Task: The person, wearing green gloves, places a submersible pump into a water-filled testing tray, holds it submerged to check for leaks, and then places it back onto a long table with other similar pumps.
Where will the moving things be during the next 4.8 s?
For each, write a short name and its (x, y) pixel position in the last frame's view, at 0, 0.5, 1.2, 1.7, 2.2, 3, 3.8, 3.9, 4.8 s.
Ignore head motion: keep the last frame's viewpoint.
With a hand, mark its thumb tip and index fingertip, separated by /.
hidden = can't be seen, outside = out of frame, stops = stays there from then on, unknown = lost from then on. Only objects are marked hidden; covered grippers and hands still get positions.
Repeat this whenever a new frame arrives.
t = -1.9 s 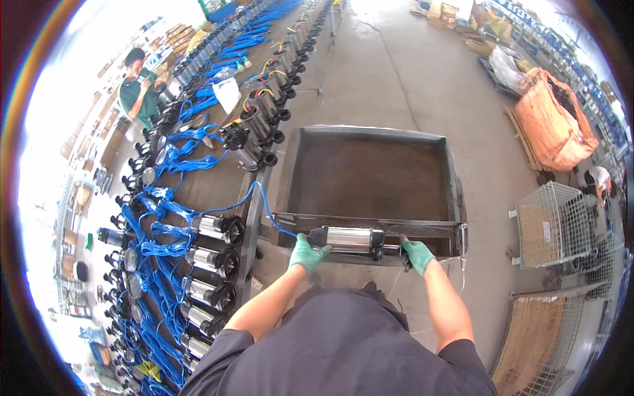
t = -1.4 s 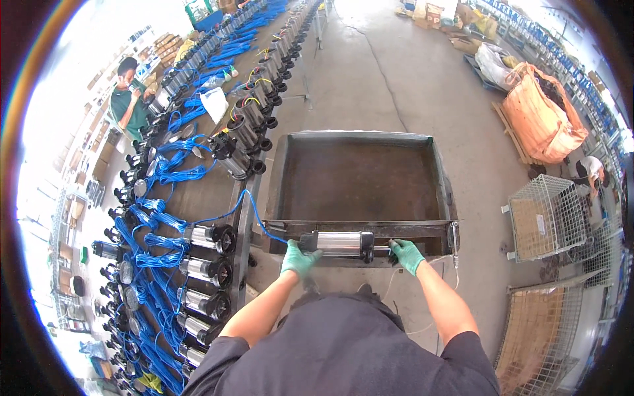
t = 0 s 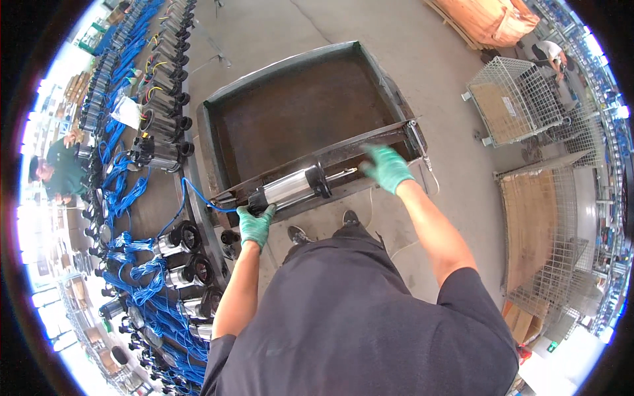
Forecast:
metal air gun with hose: (417, 140) (415, 146) (369, 181) (367, 181) (391, 177) (408, 131) (418, 139) stops
metal T-handle socket wrench: hidden hidden hidden hidden hidden hidden (230, 198) (230, 198) (246, 211)
left hand: (273, 207)/(255, 203) (271, 207)/(254, 204) (269, 208)/(254, 204) (273, 207)/(254, 205) (271, 208)/(253, 205) (273, 208)/(259, 205) (217, 197)/(222, 199) (218, 195)/(224, 197) (236, 210)/(242, 212)
right hand: (369, 162)/(371, 148) (405, 122)/(416, 123) (362, 159)/(355, 165) (359, 159)/(355, 166) (379, 161)/(377, 157) (393, 122)/(399, 115) (307, 158)/(311, 156) stops

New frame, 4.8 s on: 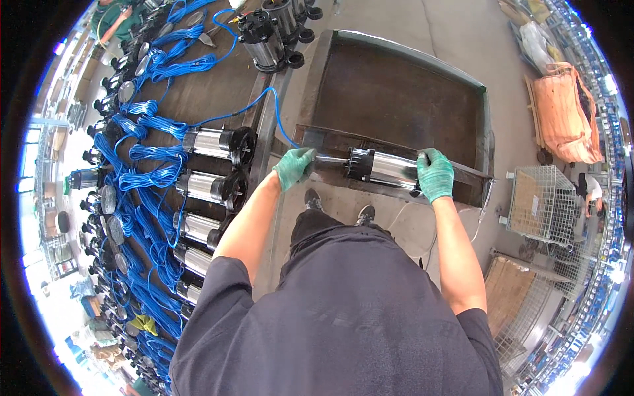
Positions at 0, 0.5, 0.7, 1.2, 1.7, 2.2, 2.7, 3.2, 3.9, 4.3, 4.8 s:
left hand: (315, 152)/(317, 158) (321, 158)/(325, 148) (321, 158)/(327, 149) (319, 164)/(323, 147) (318, 164)/(316, 157) (315, 160)/(316, 150) (318, 157)/(316, 156) (309, 163)/(300, 154) (311, 164)/(304, 160) (308, 158)/(301, 154) (296, 179)/(293, 171)
right hand: (422, 154)/(423, 154) (421, 154)/(423, 154) (422, 155)/(423, 155) (421, 155)/(423, 155) (421, 155)/(422, 156) (418, 155)/(419, 157) (416, 155)/(418, 157) (416, 156)/(417, 158) (417, 156)/(418, 157) (414, 155)/(416, 157) (477, 204)/(480, 210)

